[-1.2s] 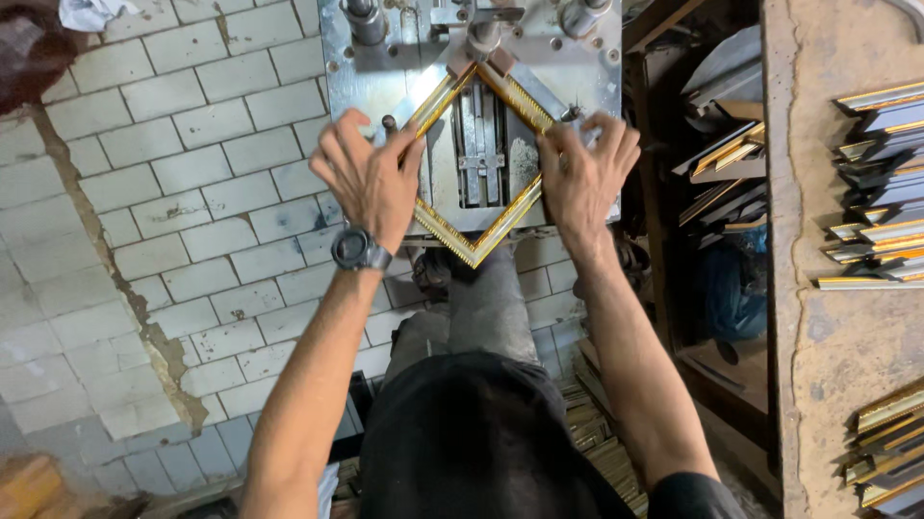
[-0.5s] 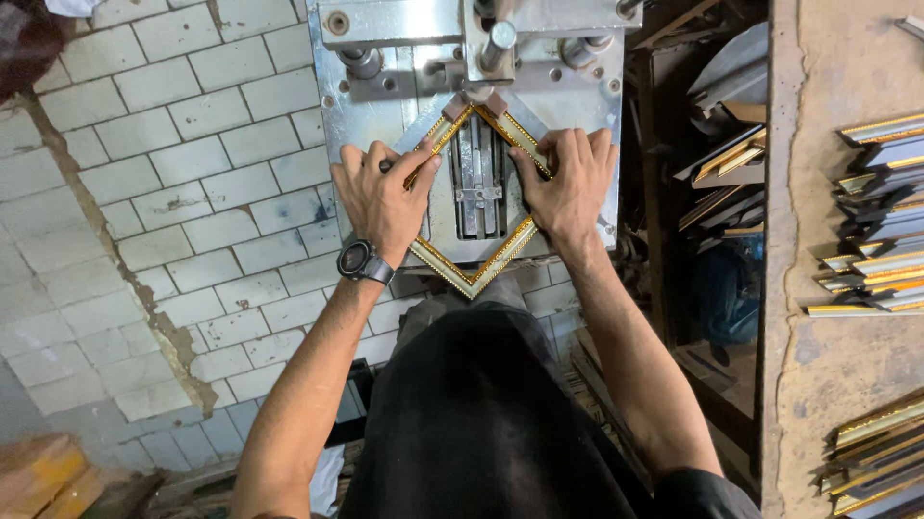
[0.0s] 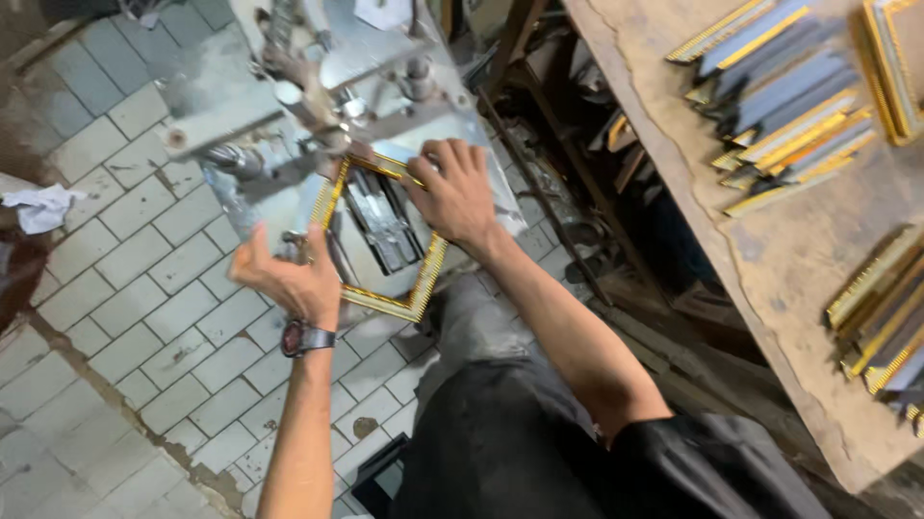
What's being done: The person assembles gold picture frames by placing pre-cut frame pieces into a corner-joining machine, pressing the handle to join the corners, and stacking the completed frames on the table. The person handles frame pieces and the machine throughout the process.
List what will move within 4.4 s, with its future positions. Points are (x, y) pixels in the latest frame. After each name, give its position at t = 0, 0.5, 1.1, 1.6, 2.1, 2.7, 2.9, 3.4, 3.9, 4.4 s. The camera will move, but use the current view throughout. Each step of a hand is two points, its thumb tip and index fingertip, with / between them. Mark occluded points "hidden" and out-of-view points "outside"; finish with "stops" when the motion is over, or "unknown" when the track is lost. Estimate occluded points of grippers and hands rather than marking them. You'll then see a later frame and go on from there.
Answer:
assembled gold picture frame: (380, 234) (498, 307) (916, 46) (915, 113) stops
long gold frame strip: hidden hidden (875, 37) (770, 121) (713, 199) (891, 262) (919, 263) (877, 259) (875, 269) (668, 265)
short gold frame strip: hidden hidden hidden hidden hidden hidden hidden hidden outside (879, 249)
left hand: (330, 235)/(274, 231) (449, 354)/(427, 334) (750, 94)/(751, 60) (652, 157)/(649, 155) (625, 218)/(608, 209) (830, 284)/(788, 284) (842, 290)/(801, 272) (799, 284)/(771, 275) (779, 292)/(763, 275) (592, 285)/(583, 264)
right hand: (405, 198)/(413, 175) (543, 372)/(527, 355) (885, 100)/outside (870, 304)/(907, 307) outside (905, 313)/outside (880, 299)/outside (889, 316)/(902, 321) (862, 315)/(885, 317) (798, 287)/(835, 262)

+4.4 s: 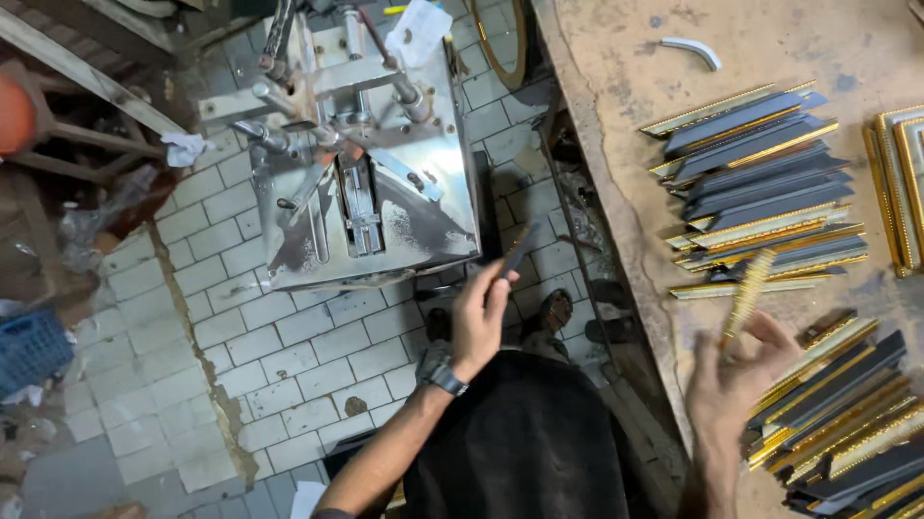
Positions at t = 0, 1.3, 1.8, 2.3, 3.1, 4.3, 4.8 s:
long gold frame strip: (511, 259) (304, 175) (293, 158) (297, 145) (255, 244) stops
short gold frame strip: (746, 296) (317, 151) (304, 131) (305, 117) (268, 208) stops
long gold frame strip: hidden hidden hidden hidden hidden (204, 266) (252, 191)
short gold frame strip: hidden hidden hidden hidden hidden (257, 172) (307, 180)
left hand: (499, 280)/(500, 262) (302, 184)/(293, 170) (293, 172)/(284, 161) (299, 173)/(291, 169) (625, 159)/(637, 134) (205, 286)/(200, 263) (253, 205)/(243, 186)
right hand: (710, 331)/(753, 314) (363, 171)/(354, 155) (351, 163)/(346, 151) (340, 153)/(342, 137) (781, 314)/(862, 325) (304, 203)/(274, 175) (320, 203)/(315, 185)

